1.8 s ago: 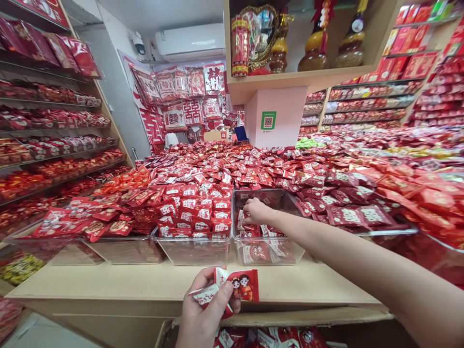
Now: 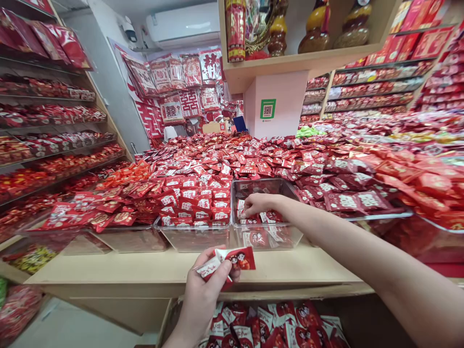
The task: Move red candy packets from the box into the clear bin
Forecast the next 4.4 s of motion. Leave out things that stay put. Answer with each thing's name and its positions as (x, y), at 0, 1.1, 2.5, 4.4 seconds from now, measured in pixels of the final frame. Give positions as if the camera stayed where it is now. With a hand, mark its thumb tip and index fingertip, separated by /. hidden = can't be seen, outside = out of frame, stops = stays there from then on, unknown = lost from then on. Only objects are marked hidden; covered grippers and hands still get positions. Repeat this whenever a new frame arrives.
red candy packet with cartoon couple: (238, 259) (263, 218) hidden (246, 209)
red and white candy packet: (210, 268) (219, 280) (227, 284) hidden
left hand: (231, 261)/(225, 251) (240, 273)/(236, 266) (247, 279)/(241, 276) (244, 264)/(246, 268)
right hand: (244, 217)/(250, 213) (273, 227)/(266, 226) unknown

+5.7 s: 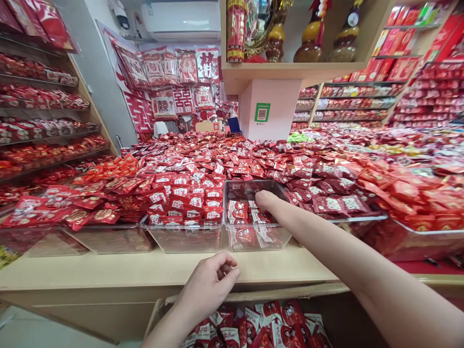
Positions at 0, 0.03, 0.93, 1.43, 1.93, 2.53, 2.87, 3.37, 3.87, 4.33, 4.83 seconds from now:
red candy packet with white end: hidden hidden hidden hidden (280, 316) (269, 292) (268, 296) (271, 307) (261, 304) (256, 195) (256, 203)
left hand: (238, 269)/(238, 270) (237, 269)/(238, 270) (256, 305)/(260, 302) unknown

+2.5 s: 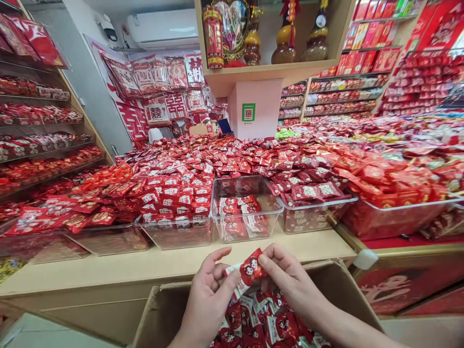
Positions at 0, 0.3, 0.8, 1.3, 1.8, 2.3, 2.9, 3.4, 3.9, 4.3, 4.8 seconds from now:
red candy packet with white end: (246, 271) (247, 274) (248, 283) (239, 281) (241, 191) (243, 198) (246, 205) stops
left hand: (242, 273)/(233, 251) (242, 274)/(240, 266) (241, 278)/(234, 267) (245, 282)/(240, 274) (220, 253)/(222, 250) (221, 262)/(226, 261) (221, 262)/(227, 261) (221, 263)/(227, 264) (221, 262)/(228, 263) (220, 260)/(227, 261) (222, 262)/(229, 264)
right hand: (260, 256)/(263, 269) (248, 292)/(253, 277) (247, 297)/(254, 284) (248, 282)/(251, 291) (250, 187)/(250, 182) unknown

